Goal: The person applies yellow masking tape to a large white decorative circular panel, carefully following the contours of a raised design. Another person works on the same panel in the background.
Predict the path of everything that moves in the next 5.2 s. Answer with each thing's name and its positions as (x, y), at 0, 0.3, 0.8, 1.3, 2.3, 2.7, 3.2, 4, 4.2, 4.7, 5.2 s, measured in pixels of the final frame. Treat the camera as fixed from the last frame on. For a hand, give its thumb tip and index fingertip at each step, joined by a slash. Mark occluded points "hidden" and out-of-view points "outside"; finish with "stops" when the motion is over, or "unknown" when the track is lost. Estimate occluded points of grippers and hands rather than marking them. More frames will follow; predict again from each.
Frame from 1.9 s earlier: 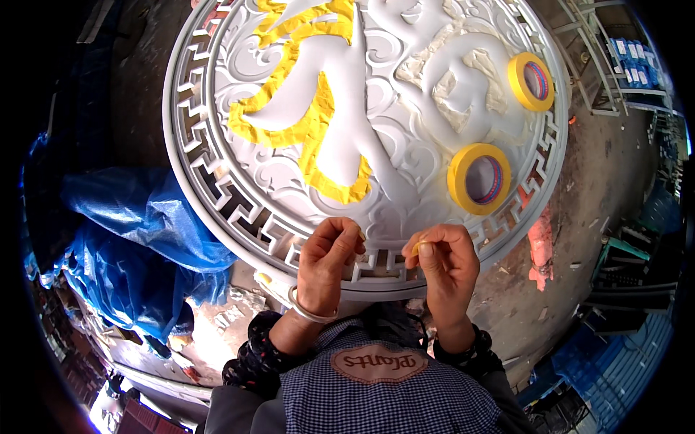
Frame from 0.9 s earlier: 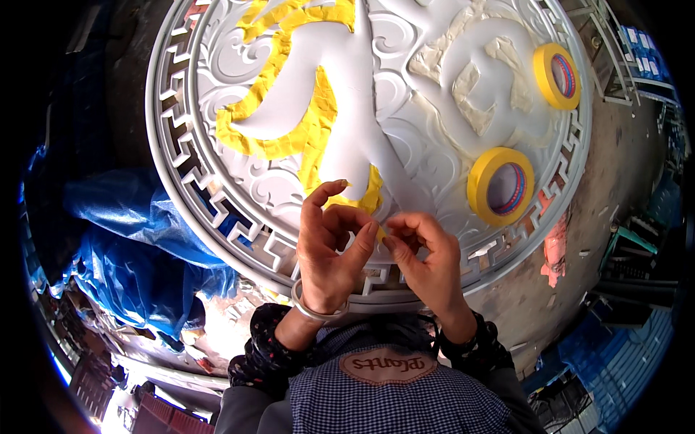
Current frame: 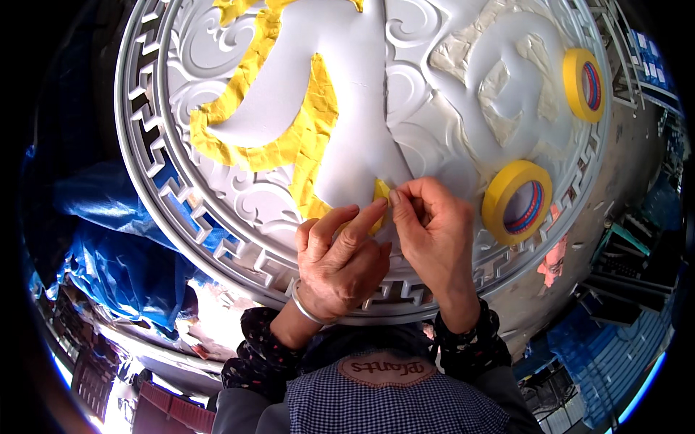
left hand: (375, 248)/(370, 251) (376, 243)/(368, 251) (373, 238)/(370, 241) (370, 240)/(371, 231) (377, 240)/(378, 219) (374, 236)/(375, 225) (372, 238)/(374, 223) (374, 246)/(373, 233) (375, 255)/(373, 243) (372, 263)/(369, 259) (374, 262)/(369, 258)
right hand: (392, 196)/(399, 200) (388, 193)/(396, 199) (387, 194)/(398, 199) (385, 195)/(401, 200) (401, 217)/(413, 205) (412, 227)/(398, 190) (409, 229)/(393, 196) (416, 222)/(399, 192) (410, 219)/(386, 183) (397, 191)/(408, 187) (387, 178)/(401, 176)

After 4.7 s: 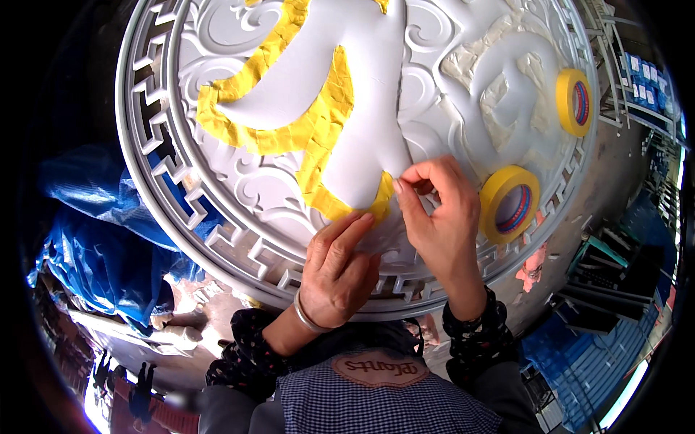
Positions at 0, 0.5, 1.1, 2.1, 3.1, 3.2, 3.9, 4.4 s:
left hand: (367, 257)/(366, 252) (370, 256)/(366, 252) (371, 256)/(367, 251) (370, 253)/(366, 252) (384, 277)/(388, 266) (384, 277)/(389, 265) (356, 229)/(391, 193) (356, 226)/(386, 186)
right hand: (399, 186)/(411, 183) (388, 174)/(404, 172) (393, 172)/(404, 175) (410, 183)/(401, 168) (395, 269)/(396, 259) (397, 267)/(399, 259) (410, 228)/(408, 213) (409, 225)/(407, 214)

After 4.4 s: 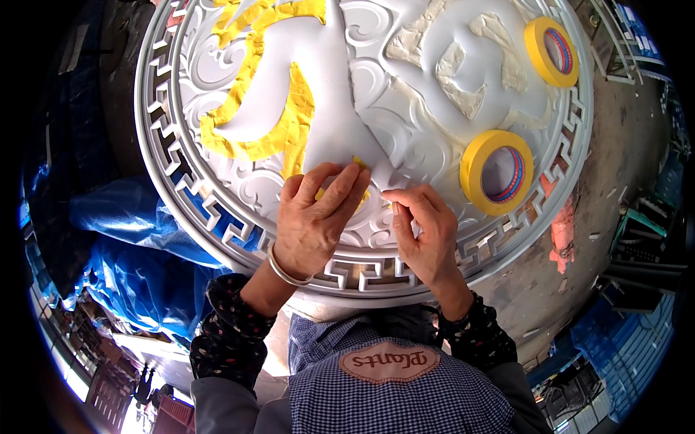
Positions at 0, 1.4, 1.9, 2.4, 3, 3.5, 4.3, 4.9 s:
left hand: (345, 212)/(363, 172) (332, 200)/(363, 176) (333, 202)/(360, 180) (334, 199)/(363, 171) (332, 201)/(369, 181) (330, 194)/(354, 165) (329, 195)/(355, 166) (328, 203)/(356, 175)

